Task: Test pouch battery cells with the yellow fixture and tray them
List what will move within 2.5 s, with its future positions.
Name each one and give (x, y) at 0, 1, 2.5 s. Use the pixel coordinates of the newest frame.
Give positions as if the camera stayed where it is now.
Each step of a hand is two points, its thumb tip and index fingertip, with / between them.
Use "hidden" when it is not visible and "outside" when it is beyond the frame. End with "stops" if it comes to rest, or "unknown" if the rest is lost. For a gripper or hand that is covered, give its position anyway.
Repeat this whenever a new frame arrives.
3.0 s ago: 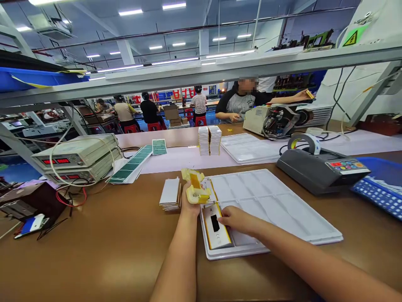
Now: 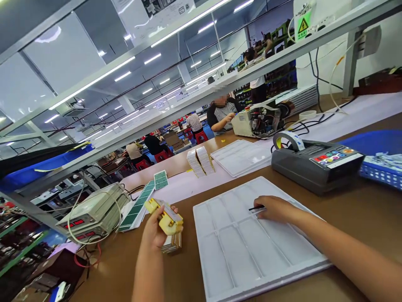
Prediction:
white plastic tray: (254, 237) (254, 235) (249, 227)
plain white pouch cell: (166, 211) hidden (166, 231)
thin black pick tool: (256, 209) (261, 209) (261, 218)
right hand: (261, 216)/(257, 210) (269, 211)/(262, 209) (272, 218)/(265, 217)

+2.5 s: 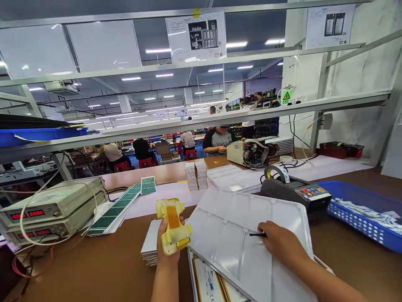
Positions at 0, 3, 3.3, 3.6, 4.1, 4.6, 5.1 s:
yellow test fixture: (173, 224) (199, 233) (200, 231) (202, 225) stops
white plastic tray: (250, 239) (201, 121) (226, 120) stops
thin black pick tool: (257, 235) hidden hidden (297, 231) (292, 228) stops
left hand: (166, 219)/(172, 211) (193, 226)/(201, 231) (197, 223)/(204, 226) (201, 221)/(208, 221) stops
right hand: (268, 235)/(260, 235) (218, 115)/(219, 117) (238, 198)/(239, 199) (293, 236)/(295, 239) (289, 238)/(294, 239) (295, 241)/(298, 240) (295, 242)/(299, 241)

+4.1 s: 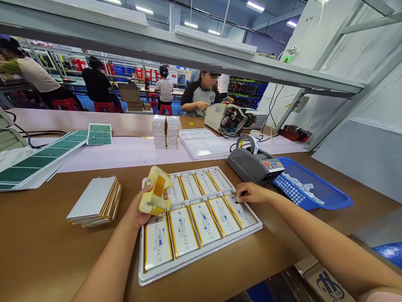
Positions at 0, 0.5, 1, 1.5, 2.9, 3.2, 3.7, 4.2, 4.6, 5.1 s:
thin black pick tool: (242, 194) (243, 194) (243, 195) (247, 206) (225, 207) (228, 211) (227, 211) (206, 210) (206, 211) (202, 214)
bunch of white tape backing papers: hidden hidden hidden (245, 225) (225, 225) (227, 227) (226, 228) (205, 228) (207, 230) (202, 235)
right hand: (238, 202)/(240, 202) (241, 204)/(243, 203) (241, 205)/(243, 204) (245, 218)/(247, 216) (221, 221)/(225, 218) (225, 225)/(228, 220) (223, 224)/(226, 219) (201, 222)/(205, 217) (203, 227)/(206, 221) (197, 233)/(201, 227)

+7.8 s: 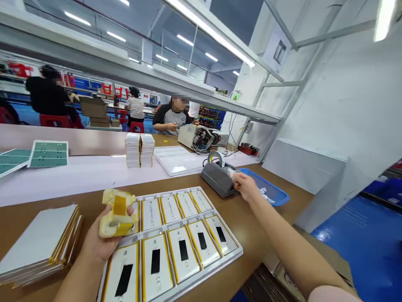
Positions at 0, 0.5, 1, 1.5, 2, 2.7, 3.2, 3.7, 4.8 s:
yellow test fixture: (118, 213) (121, 212) (123, 214) (120, 222) (123, 229) (127, 231) (120, 232) (117, 237) (118, 233)
pouch cell with black tape: (220, 234) (220, 234) (220, 234) (222, 233) (143, 204) (131, 219) (125, 221) (121, 225) hidden
plain white pouch cell: (201, 200) (201, 200) (201, 200) (201, 200) (201, 200) (201, 200) (200, 204) (142, 205) (122, 219)
left hand: (114, 209)/(123, 201) (118, 210)/(125, 199) (120, 210)/(129, 201) (115, 210)/(129, 205) (114, 210)/(134, 203) (110, 209)/(136, 203) (106, 211)/(130, 205) (103, 213)/(128, 206) (124, 220)/(128, 205)
right hand: (230, 174)/(233, 180) (236, 190)/(237, 195) (229, 223)/(230, 227) (222, 228)/(227, 230) (147, 201)/(148, 206) (210, 195)/(210, 196) (202, 194)/(204, 201) (146, 198)/(148, 201) (214, 227)/(217, 231)

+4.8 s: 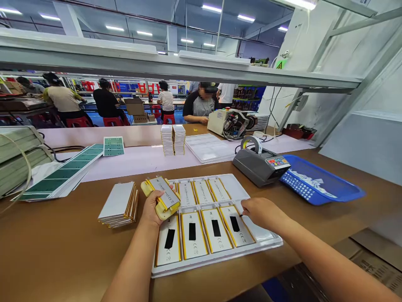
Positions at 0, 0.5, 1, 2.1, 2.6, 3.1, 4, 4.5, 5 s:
yellow test fixture: (161, 202) (160, 200) (157, 206) (110, 186) (119, 192) (119, 184) (151, 198) (168, 205) (165, 203)
plain white pouch cell: (163, 192) (162, 192) (157, 196) hidden hidden hidden (110, 202) stops
pouch cell with black tape: (236, 226) (234, 224) (211, 189) (208, 193) (208, 191) (207, 192) (193, 194) (170, 196) (168, 194)
left hand: (165, 193)/(167, 182) (164, 194)/(167, 185) (158, 194)/(162, 190) (125, 178)/(111, 165) (128, 197)/(115, 178) (133, 183)/(117, 170) unknown
right hand: (246, 209)/(248, 213) (232, 216)/(238, 221) (213, 185)/(216, 189) (212, 187)/(213, 191) (214, 185)/(214, 187) (213, 186)/(212, 188) (190, 193)/(193, 196) (200, 179)/(204, 182) (224, 182)/(222, 184)

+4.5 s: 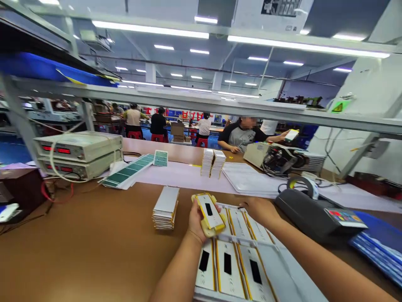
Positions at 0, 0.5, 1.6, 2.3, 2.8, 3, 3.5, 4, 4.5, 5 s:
yellow test fixture: (209, 218) (206, 215) (205, 218) (210, 225) (206, 216) (206, 215) (204, 218) (203, 208) (174, 191) (178, 184)
thin black pick tool: hidden hidden hidden hidden (260, 245) (266, 257) hidden hidden hidden hidden
plain white pouch cell: (258, 229) (258, 229) (255, 228) (212, 211) (212, 208) (216, 207) (215, 209) (227, 198) hidden hidden
pouch cell with black tape: (256, 273) (256, 273) (256, 273) (256, 273) (256, 273) (256, 273) (251, 266) (260, 235) (261, 239) (260, 238)
left hand: (196, 197)/(212, 200) (195, 196)/(209, 199) (193, 198)/(206, 203) (196, 197)/(213, 199) (203, 199)/(211, 198) (208, 205)/(213, 201) (207, 209)/(211, 206) (205, 197)/(206, 194) (175, 192)/(173, 180) (181, 192)/(178, 181)
right hand: (241, 203)/(244, 208) (267, 215)/(263, 217) (256, 214)/(262, 223) (212, 205)/(212, 206) (265, 241)/(266, 244) (271, 253)/(273, 257) (251, 253)/(259, 263) (257, 224)/(260, 232) (261, 226)/(251, 230) (259, 227)/(252, 232)

